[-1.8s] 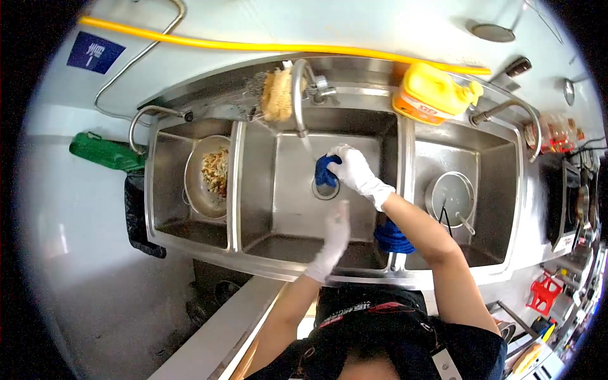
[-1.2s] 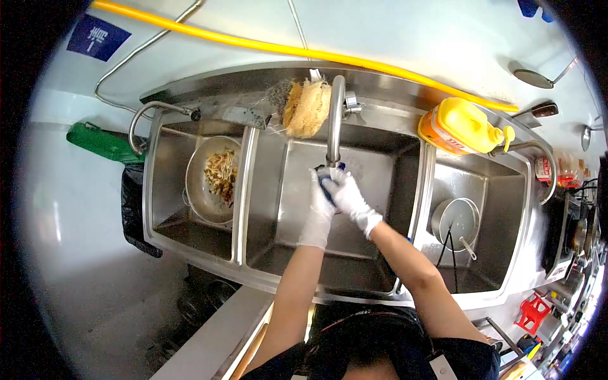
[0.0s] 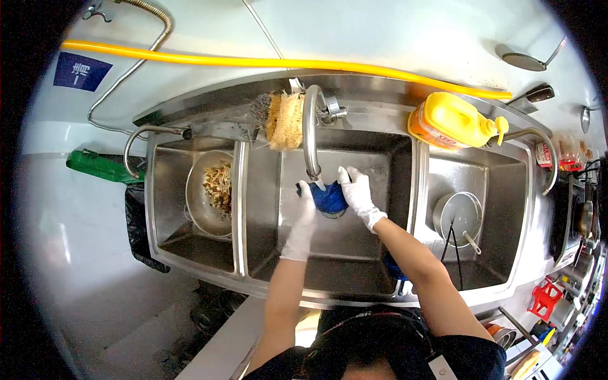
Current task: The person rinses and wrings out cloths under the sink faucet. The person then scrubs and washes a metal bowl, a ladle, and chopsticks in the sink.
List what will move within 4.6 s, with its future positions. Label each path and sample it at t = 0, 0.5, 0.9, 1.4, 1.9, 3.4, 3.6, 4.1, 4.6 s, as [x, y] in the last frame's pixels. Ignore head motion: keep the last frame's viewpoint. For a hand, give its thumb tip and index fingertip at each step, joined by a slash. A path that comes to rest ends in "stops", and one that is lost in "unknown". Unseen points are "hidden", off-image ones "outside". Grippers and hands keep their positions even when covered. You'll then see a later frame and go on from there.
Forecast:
blue cloth: [326, 197] [325, 200] [302, 188] [312, 193] [321, 198] [329, 208] [324, 190] [318, 199] [326, 196]
left hand: [304, 181]/[311, 185] [312, 183]/[324, 179] [276, 185]/[278, 174] [320, 182]/[332, 181] [301, 186]/[308, 186] [317, 186]/[333, 183] [306, 191]/[322, 184] [304, 186]/[322, 183] [317, 187]/[334, 183]
right hand: [338, 173]/[342, 178] [338, 196]/[334, 179] [336, 171]/[332, 172] [313, 197]/[320, 197] [318, 169]/[321, 175] [315, 190]/[326, 186] [317, 201]/[315, 179] [301, 238]/[305, 230] [311, 205]/[319, 203]

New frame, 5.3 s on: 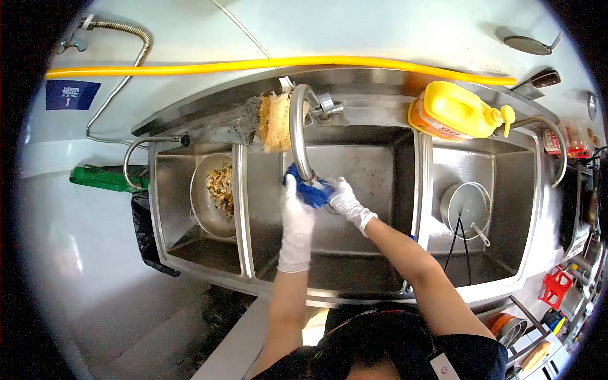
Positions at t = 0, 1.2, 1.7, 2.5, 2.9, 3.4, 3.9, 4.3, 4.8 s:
blue cloth: [312, 190] [329, 196] [332, 195] [330, 181] [330, 175] [321, 190] [286, 261] [324, 214] [317, 181]
left hand: [286, 176]/[294, 168] [329, 196]/[341, 199] [344, 197]/[332, 196] [304, 177]/[325, 179] [320, 179]/[332, 181] [306, 183]/[332, 185] [285, 250]/[293, 256] [310, 207]/[328, 213] [304, 180]/[321, 172]
right hand: [321, 195]/[319, 183] [319, 173]/[306, 174] [318, 169]/[320, 176] [310, 198]/[307, 185] [329, 161]/[328, 162] [319, 167]/[307, 168] [286, 243]/[281, 241] [321, 199]/[320, 205] [320, 192]/[311, 180]

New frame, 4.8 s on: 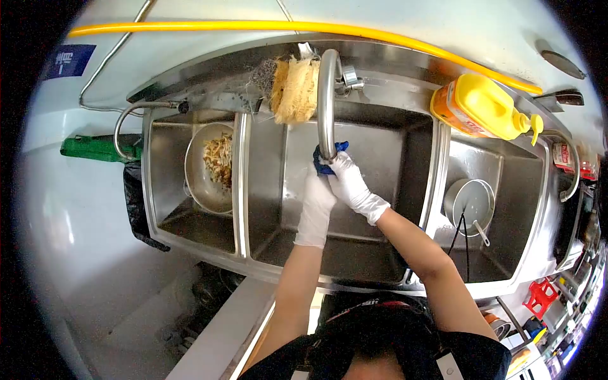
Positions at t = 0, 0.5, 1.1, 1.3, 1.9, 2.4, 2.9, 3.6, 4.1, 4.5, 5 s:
blue cloth: [328, 160] [332, 164] [337, 170] [344, 160] [338, 181] [339, 166] [340, 150] [343, 184] [344, 168] [329, 173] [323, 177]
left hand: [313, 156]/[332, 150] [321, 163]/[338, 160] [313, 155]/[333, 151] [309, 163]/[326, 160] [328, 167]/[340, 164] [336, 167]/[347, 162] [313, 161]/[327, 158] [328, 161]/[345, 158] [320, 158]/[327, 159] [290, 155]/[295, 154] [309, 158]/[325, 154]
right hand: [330, 172]/[322, 158] [321, 184]/[329, 182] [338, 140]/[342, 145] [320, 175]/[327, 168] [320, 209]/[325, 200] [336, 166]/[342, 168] [328, 184]/[326, 167] [335, 162]/[342, 165] [349, 139]/[347, 152] [355, 156]/[355, 157] [324, 188]/[329, 158]

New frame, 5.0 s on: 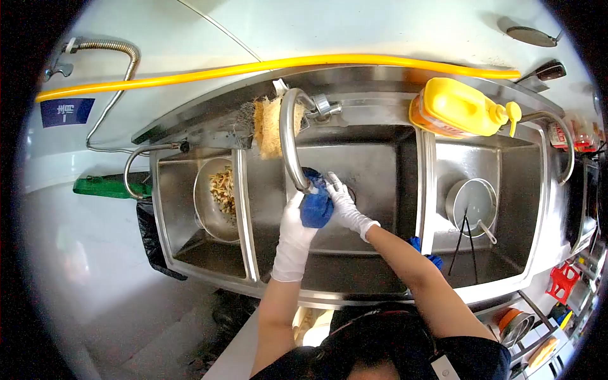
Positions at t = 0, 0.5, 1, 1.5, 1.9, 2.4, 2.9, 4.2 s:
blue cloth: [315, 200] [342, 181] [341, 202] [321, 197] [333, 197] [323, 185] [324, 202] [324, 185]
left hand: [295, 186]/[310, 181] [306, 190]/[322, 196] [331, 196]/[344, 196] [313, 190]/[330, 188] [347, 199]/[344, 197] [321, 183]/[333, 187] [335, 206]/[337, 211] [315, 190]/[335, 190]
right hand: [321, 210]/[322, 182] [326, 205]/[323, 191] [342, 184]/[336, 183] [319, 178]/[310, 177] [316, 177]/[310, 174] [321, 167]/[321, 185] [307, 178]/[304, 183] [341, 124]/[334, 107]

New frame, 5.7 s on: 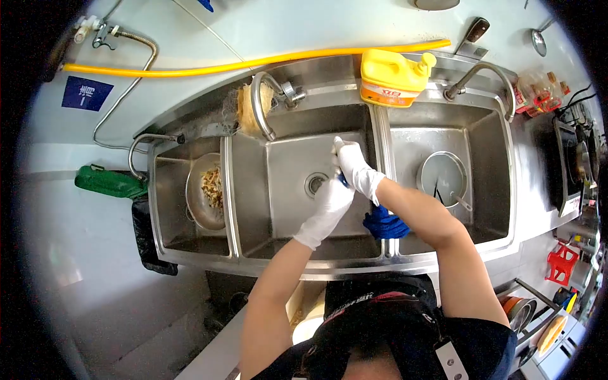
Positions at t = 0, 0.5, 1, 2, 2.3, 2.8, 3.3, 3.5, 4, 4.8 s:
blue cloth: [342, 178] [346, 175] [355, 199] [366, 251] [347, 263] [352, 259] [350, 251] [352, 242] [336, 212] [361, 252]
blue cloth: [386, 223] [386, 223] [383, 221] [368, 270] [371, 233] [353, 225] [352, 236] [353, 230] [340, 204] hidden
left hand: [352, 181]/[344, 183] [350, 181]/[341, 184] [369, 205]/[370, 212] [361, 245]/[367, 236] [373, 267]/[368, 252] [375, 269]/[360, 248] [321, 229]/[368, 234] [333, 220]/[370, 228] [329, 209]/[339, 194] [342, 263]/[344, 256]
right hand: [336, 138]/[333, 153] [345, 142]/[341, 153] [404, 219]/[401, 203] [390, 293]/[383, 289] [371, 222]/[360, 221] [346, 235]/[349, 230] [351, 307]/[348, 307] [350, 294]/[343, 297] [344, 252]/[327, 246] [287, 187]/[300, 207]

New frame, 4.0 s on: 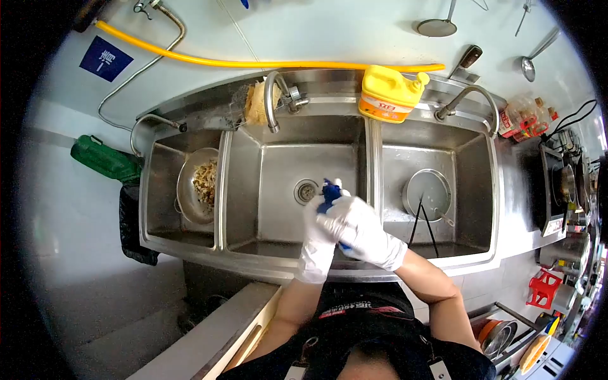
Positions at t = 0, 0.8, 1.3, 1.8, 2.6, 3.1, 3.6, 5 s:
blue cloth: [330, 197] [350, 235] [331, 212] [304, 182] [425, 282] [501, 314] [526, 328] [516, 358]
blue cloth: [331, 199] hidden hidden [277, 177] [404, 266] [492, 300] [515, 322] [511, 359]
left hand: [322, 197]/[333, 184] [332, 242]/[335, 235] [334, 232]/[329, 227] [312, 204]/[316, 201] [435, 254]/[438, 254] [514, 301]/[512, 299] [518, 276]/[510, 279] [497, 293]/[494, 296]
right hand: [334, 231]/[321, 221] [286, 171]/[296, 191] [276, 169]/[289, 178] [282, 149]/[291, 136] [456, 260]/[443, 255] [508, 315]/[507, 307] [527, 330]/[528, 327] [524, 351]/[524, 354]

